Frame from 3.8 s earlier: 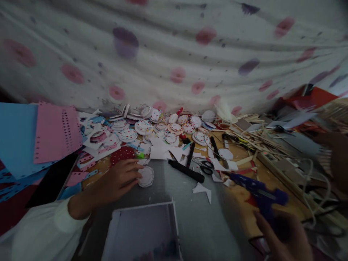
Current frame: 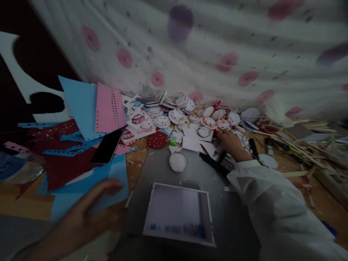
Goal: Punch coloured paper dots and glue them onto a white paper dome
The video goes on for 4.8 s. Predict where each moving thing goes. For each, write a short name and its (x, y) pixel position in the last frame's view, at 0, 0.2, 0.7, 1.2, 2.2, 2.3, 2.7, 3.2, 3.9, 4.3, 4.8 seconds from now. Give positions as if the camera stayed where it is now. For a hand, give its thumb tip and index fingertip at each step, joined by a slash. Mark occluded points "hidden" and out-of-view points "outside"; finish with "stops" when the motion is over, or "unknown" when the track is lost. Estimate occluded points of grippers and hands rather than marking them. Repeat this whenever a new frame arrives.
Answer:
shallow white box of paper dots: (178, 215) (178, 215) (185, 200) (187, 194) (185, 196) (185, 195) (175, 166) (175, 158) (177, 153) (177, 150) (177, 150)
plain white paper dome: (177, 162) (177, 162) (177, 162) (179, 161) (164, 150) (158, 150) (137, 163) (167, 190) stops
teal tweezers: hidden hidden (241, 146) (223, 152) (199, 166) (202, 163) (193, 143) (214, 148) (191, 157) (195, 156) (200, 156)
left hand: (126, 221)/(128, 184) (151, 240)/(154, 185) (163, 208)/(164, 168) (176, 158)/(172, 148) (156, 142)/(155, 142) (150, 141)/(149, 142) (123, 153)/(123, 150) (161, 181)/(170, 177) (158, 165)/(161, 168) (160, 163)/(164, 164) (160, 162)/(164, 163)
right hand: (222, 139)/(218, 137) (224, 133)/(221, 132) (230, 143)/(231, 143) (215, 154)/(216, 151) (197, 174)/(196, 177) (199, 170)/(197, 174) (190, 150)/(188, 151) (207, 147)/(203, 145) (189, 161)/(191, 161) (186, 157)/(184, 159) (186, 156)/(186, 157)

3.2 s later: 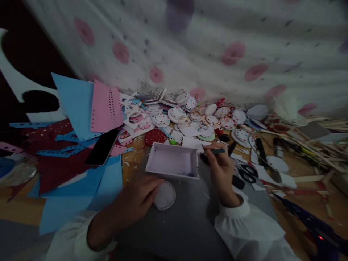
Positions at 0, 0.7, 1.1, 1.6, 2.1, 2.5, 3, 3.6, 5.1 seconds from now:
shallow white box of paper dots: (173, 162) (175, 156) (175, 152) (175, 152) (174, 141) stops
plain white paper dome: (164, 196) (165, 195) (165, 195) (165, 195) (165, 195) (166, 193) (166, 178) stops
teal tweezers: (216, 152) (190, 160) (194, 160) (200, 159) (206, 159) (206, 162) (202, 163) (201, 160) (205, 160)
left hand: (156, 188)/(166, 183) (154, 168)/(158, 171) (157, 166)/(161, 166) (157, 165)/(161, 166) (157, 154)/(161, 144) (166, 203)/(170, 181) (169, 193)/(166, 160) (167, 190)/(170, 161) (154, 201)/(170, 171)
right hand: (208, 150)/(203, 148) (187, 165)/(189, 165) (185, 160)/(182, 162) (185, 159)/(185, 160) (202, 158)/(207, 160) (203, 161)/(209, 162) (199, 162)/(205, 163) (198, 159)/(204, 160) (203, 159)/(209, 160)

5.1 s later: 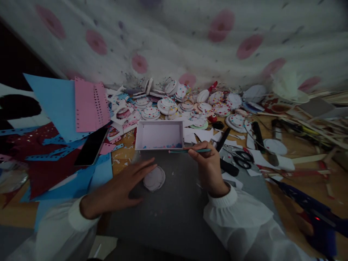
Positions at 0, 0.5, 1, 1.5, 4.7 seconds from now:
teal tweezers: (190, 151) (189, 151) (184, 156) (178, 159) (146, 217)
left hand: (144, 196)/(157, 165) (158, 187)/(163, 156) (160, 165)/(163, 160) (158, 162)/(160, 163) (149, 194)/(146, 209)
right hand: (188, 150)/(195, 150) (188, 150)/(194, 150) (180, 156)/(187, 156) (176, 158)/(183, 157) unknown

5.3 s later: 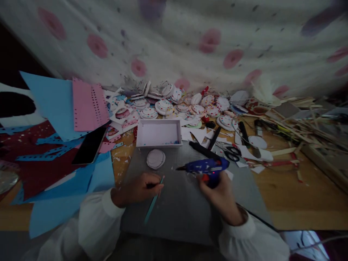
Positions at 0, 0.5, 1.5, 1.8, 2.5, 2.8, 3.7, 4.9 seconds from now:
blue hot glue gun: (209, 169) (196, 170) (197, 170) (205, 159) stops
teal tweezers: (154, 201) (153, 194) (153, 195) (153, 195) (163, 182) (184, 175) (177, 172) (172, 177)
tiny pink paper dot: (164, 176) (163, 172) (163, 172) (162, 172) (168, 166) (171, 164) hidden hidden
left hand: (162, 185)/(153, 198) (162, 179)/(155, 194) (163, 179)/(156, 195) (162, 179)/(156, 196) (161, 167)/(156, 181) (153, 166)/(157, 158) (156, 167)/(158, 163) (156, 166)/(158, 163)
right hand: (201, 174)/(209, 176) (192, 172)/(195, 175) (192, 172)/(195, 171) (199, 165)/(208, 161) (167, 180)/(166, 190) (176, 171)/(177, 170) (171, 170)/(171, 169) (170, 178)/(167, 178)

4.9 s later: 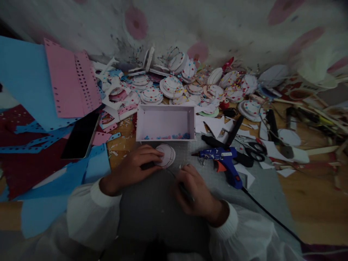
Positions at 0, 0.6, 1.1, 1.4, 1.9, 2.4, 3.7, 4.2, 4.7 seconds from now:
teal tweezers: (182, 186) (184, 188) (196, 191) (196, 162) (200, 165) (186, 178) (207, 148) (190, 142) (212, 155)
left hand: (160, 167)/(163, 162) (160, 167)/(163, 162) (160, 167)/(162, 163) (160, 166)/(163, 163) (157, 168)/(164, 163) (153, 161)/(158, 160) (144, 144)/(144, 149) (144, 145)/(144, 150) (144, 142)/(140, 133)
right hand: (178, 186)/(176, 188) (179, 185)/(177, 188) (187, 186)/(190, 192) (192, 163)/(189, 160) (194, 165)/(194, 162) (183, 182)/(180, 178) (197, 144)/(194, 142) (182, 137)/(178, 138) (204, 150)/(203, 151)

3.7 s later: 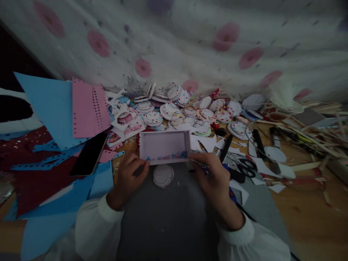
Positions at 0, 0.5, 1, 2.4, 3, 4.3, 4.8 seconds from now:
teal tweezers: (200, 165) (187, 159) (204, 170) (185, 175) (185, 174) (205, 174) (200, 174)
left hand: (148, 161)/(147, 166) (148, 162)/(147, 166) (148, 159)/(145, 151) (155, 174)/(161, 172) (156, 175)/(160, 176) (160, 161)/(165, 158) (167, 173)/(171, 174)
right hand: (192, 162)/(189, 160) (180, 155)/(177, 156) (198, 167)/(196, 167) (181, 175)/(180, 175) (183, 174)/(182, 174) (200, 173)/(201, 172) (199, 175)/(197, 173)

